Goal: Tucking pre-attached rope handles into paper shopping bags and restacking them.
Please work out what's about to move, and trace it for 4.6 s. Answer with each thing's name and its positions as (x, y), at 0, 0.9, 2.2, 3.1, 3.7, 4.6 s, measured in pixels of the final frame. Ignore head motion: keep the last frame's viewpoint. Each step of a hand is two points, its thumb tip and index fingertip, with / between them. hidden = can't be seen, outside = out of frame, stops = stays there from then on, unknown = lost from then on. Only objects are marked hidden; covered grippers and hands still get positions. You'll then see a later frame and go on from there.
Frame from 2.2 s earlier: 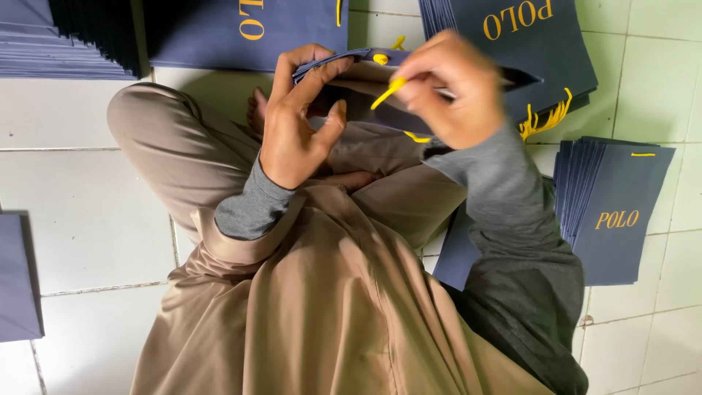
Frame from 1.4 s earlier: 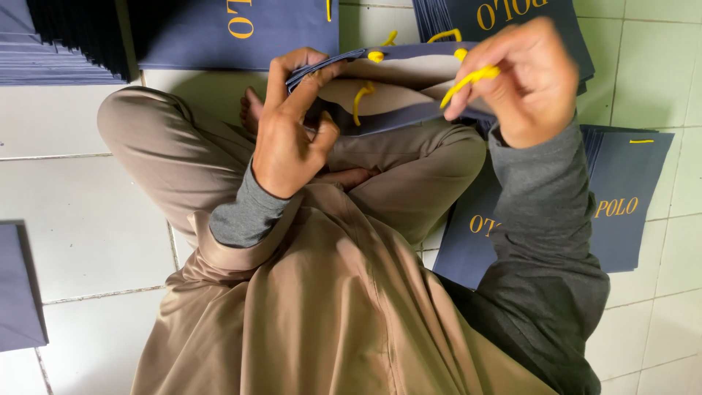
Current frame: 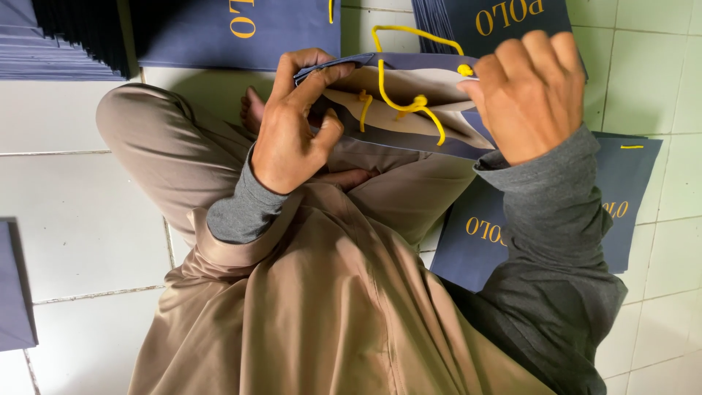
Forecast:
navy POLO paper bag with yellow handles: (404, 104) (408, 113) (238, 11) (227, 5) (249, 14) (249, 14)
navy POLO paper bag with yellow handles: (510, 18) (510, 18) (510, 18) (510, 18) (505, 72) (566, 54)
left hand: (323, 118)/(347, 69) (312, 114)/(337, 65) (134, 23)/outside (163, 38)/(119, 4) (442, 97)/(464, 69) outside
right hand: (473, 77)/(488, 71) (563, 76)/(554, 61) (386, 12)/(389, 15) (326, 49)/(358, 25) (483, 116)/(494, 117) (588, 121)/(599, 131)

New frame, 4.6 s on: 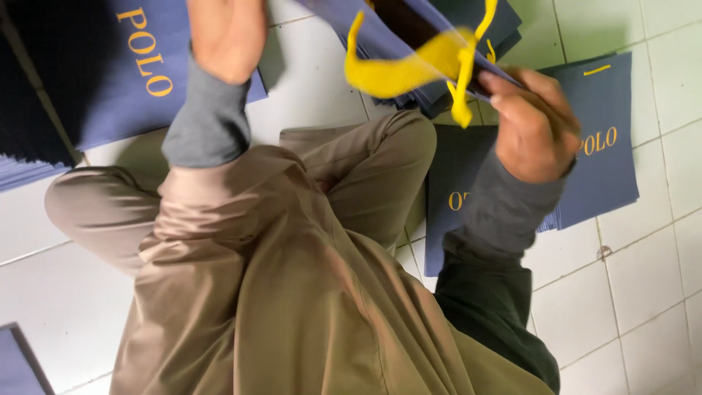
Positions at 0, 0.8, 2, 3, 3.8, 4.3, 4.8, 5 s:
navy POLO paper bag with yellow handles: (411, 38) (278, 140) (285, 138) (284, 153) (290, 153) (271, 146) (174, 108) (145, 96)
left hand: outside (240, 161)/(253, 117) (268, 164)/(263, 122) (268, 166)/(266, 128) (258, 166)/(258, 128) (266, 154)/(255, 124) (138, 149)/(49, 132) (75, 136)/outside
right hand: (484, 88)/(492, 98) (353, 143)/(339, 136) (379, 99)/(384, 95) (376, 150)/(378, 135) (419, 121)/(419, 124) (360, 146)/(357, 124) unknown

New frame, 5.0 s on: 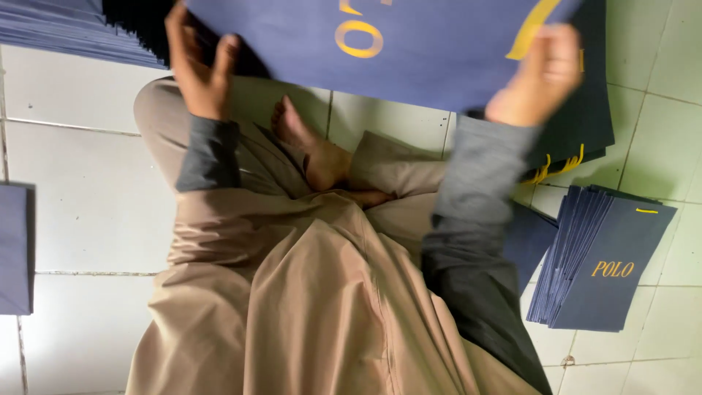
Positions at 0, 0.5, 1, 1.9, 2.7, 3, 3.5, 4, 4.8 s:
navy POLO paper bag with yellow handles: (367, 38) (287, 17) (288, 15) (303, 24) stops
navy POLO paper bag with yellow handles: (570, 93) (570, 93) (570, 93) (554, 109) (601, 113) (574, 138) (543, 147) (551, 145) (546, 143)
left hand: (237, 40)/(192, 4) (201, 33)/(173, 14) (209, 36)/(174, 11) (486, 133)/(503, 114) unknown
right hand: (535, 37)/(537, 33) (381, 40)/(400, 16) (378, 36)/(395, 17) (513, 140)/(528, 145) (643, 190)/(636, 205) (570, 173)/(566, 177) (564, 193)/(563, 192) (495, 162)/(496, 146) (512, 180)/(514, 160)

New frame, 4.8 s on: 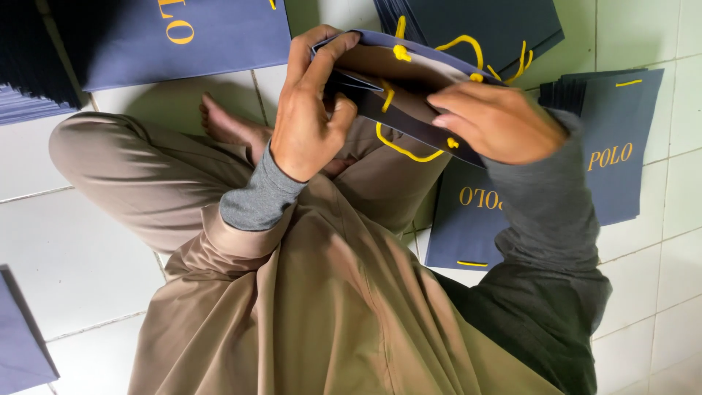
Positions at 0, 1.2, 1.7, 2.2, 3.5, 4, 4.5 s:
navy POLO paper bag with yellow handles: (415, 93) (423, 88) (414, 94) (429, 101) (423, 100) (432, 50) (191, 5)
left hand: (337, 101)/(354, 38) (352, 98)/(353, 50) (358, 107)/(366, 58) (352, 102)/(366, 52) (348, 107)/(362, 53) (305, 30)/outside (59, 37)/(8, 17)
right hand: (443, 126)/(438, 103) (463, 91)/(472, 83) (417, 50)/(424, 52) (468, 107)/(489, 98) (453, 110)/(460, 85) (550, 63)/(559, 64) outside

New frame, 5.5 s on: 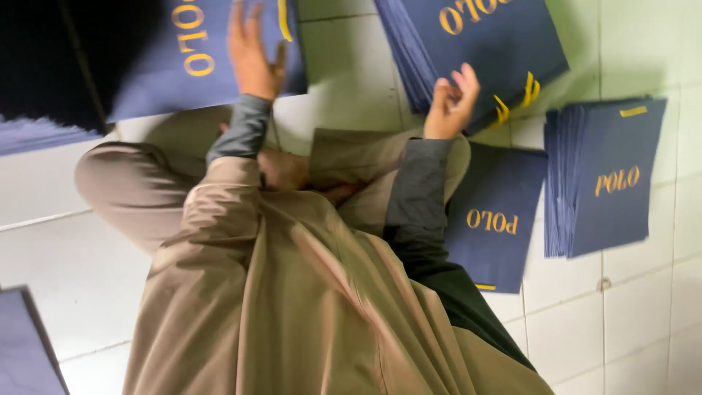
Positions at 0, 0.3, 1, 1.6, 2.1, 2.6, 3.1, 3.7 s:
navy POLO paper bag with yellow handles: (483, 22) (475, 56) (518, 45) (432, 111) (431, 114) (441, 114) (449, 113) (432, 115)
left hand: (279, 46)/(259, 7) (430, 83)/(437, 55) unknown
right hand: (439, 85)/(462, 66) (468, 108)/(476, 106) (584, 100)/(602, 95) (504, 133)/(503, 104) (454, 156)/(444, 138) (500, 84)/(515, 74) (484, 145)/(478, 139) (419, 80)/(441, 82)

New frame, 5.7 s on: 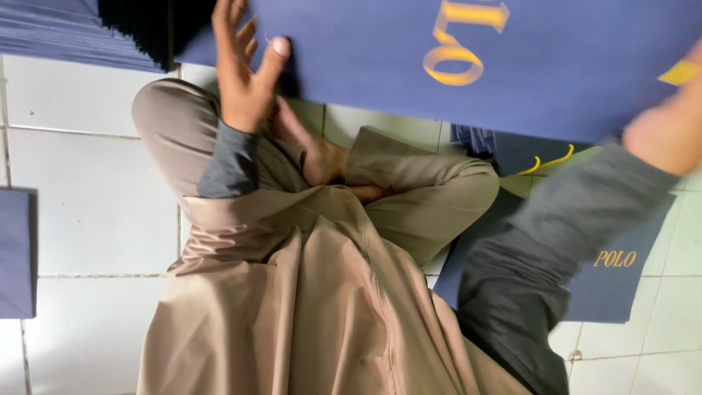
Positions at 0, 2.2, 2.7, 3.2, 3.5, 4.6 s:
navy POLO paper bag with yellow handles: (466, 49) (319, 10) stops
navy POLO paper bag with yellow handles: (532, 151) (514, 93) (486, 129) (496, 111) (480, 110) (511, 108)
right hand: (679, 26)/(682, 18) (582, 166)/(605, 170) (580, 183)/(585, 159) (536, 192)/(511, 191) (500, 125)/(504, 100) (590, 135)/(600, 125)

